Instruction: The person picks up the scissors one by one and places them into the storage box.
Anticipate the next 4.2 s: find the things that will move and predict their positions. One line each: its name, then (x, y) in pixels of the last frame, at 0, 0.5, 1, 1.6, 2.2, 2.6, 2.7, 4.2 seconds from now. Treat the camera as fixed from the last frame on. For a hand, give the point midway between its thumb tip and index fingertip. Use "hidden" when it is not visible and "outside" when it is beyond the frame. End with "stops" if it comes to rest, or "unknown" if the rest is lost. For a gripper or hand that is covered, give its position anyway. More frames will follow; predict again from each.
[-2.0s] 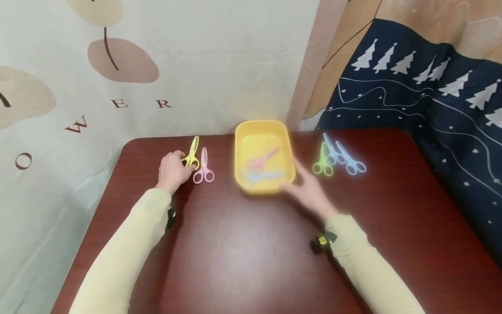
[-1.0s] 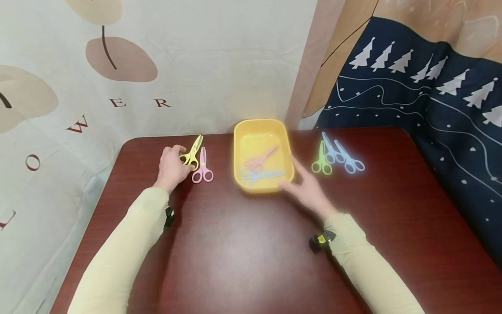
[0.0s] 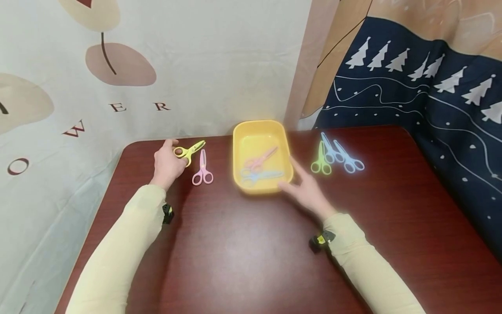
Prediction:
yellow scissors: (189, 152) (189, 149) (190, 147) (196, 145) (204, 141) (209, 142) (210, 142) (235, 149)
left hand: (173, 150) (173, 147) (175, 146) (181, 144) (188, 141) (193, 141) (194, 141) (219, 148)

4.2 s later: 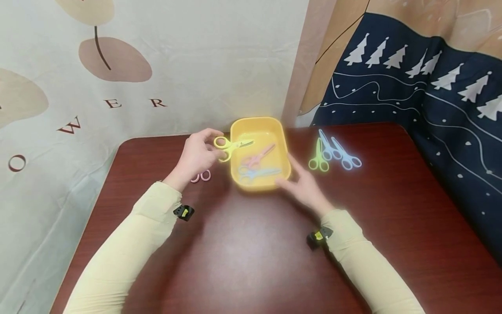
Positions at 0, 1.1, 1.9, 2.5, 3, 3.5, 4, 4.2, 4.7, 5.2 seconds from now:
yellow scissors: (233, 147) (250, 159) (256, 163) (259, 166) (263, 172) (272, 167) stops
left hand: (217, 145) (234, 155) (241, 160) (245, 165) (246, 168) (246, 172) (241, 159) (235, 155) (223, 151) (211, 152)

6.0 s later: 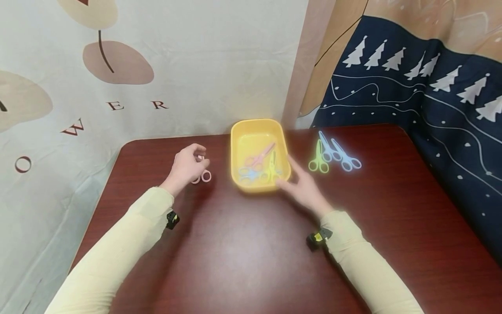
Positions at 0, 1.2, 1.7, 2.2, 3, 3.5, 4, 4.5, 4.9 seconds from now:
left hand: (198, 155) (193, 167) (195, 173) (195, 176) (196, 177) (197, 175) (198, 173) (195, 168) (193, 164)

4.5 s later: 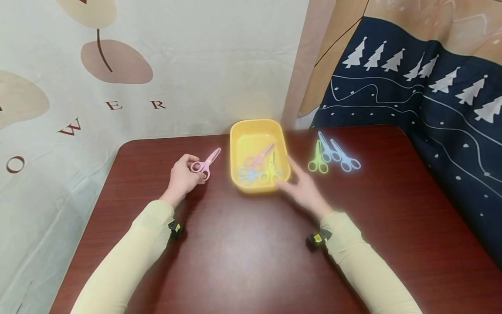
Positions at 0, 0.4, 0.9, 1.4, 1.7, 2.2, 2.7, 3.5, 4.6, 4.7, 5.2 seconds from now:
pink scissors: (206, 164) (205, 163) (204, 157) (208, 151) (213, 148) (225, 144) (236, 142) (248, 140) (254, 142) stops
left hand: (194, 168) (192, 164) (190, 160) (194, 154) (201, 150) (211, 146) (222, 143) (235, 140) (243, 141) stops

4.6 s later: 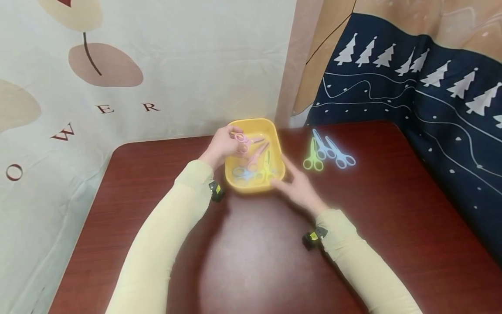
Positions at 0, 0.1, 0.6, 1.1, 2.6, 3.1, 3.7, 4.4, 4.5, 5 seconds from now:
left hand: (237, 141) (237, 141) (239, 142) (237, 141) (229, 143) (222, 153) (224, 163) (239, 169) stops

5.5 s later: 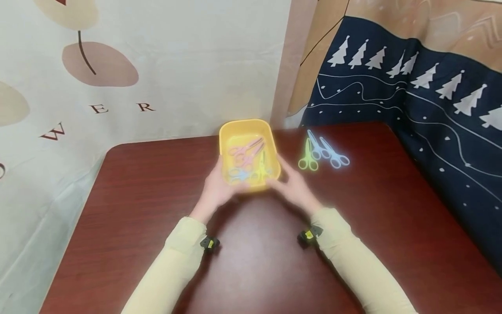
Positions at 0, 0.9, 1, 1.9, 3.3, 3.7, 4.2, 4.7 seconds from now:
right hand: (264, 165) (277, 162) (281, 159) (301, 157) (298, 163) (298, 165) (297, 163) (301, 160)

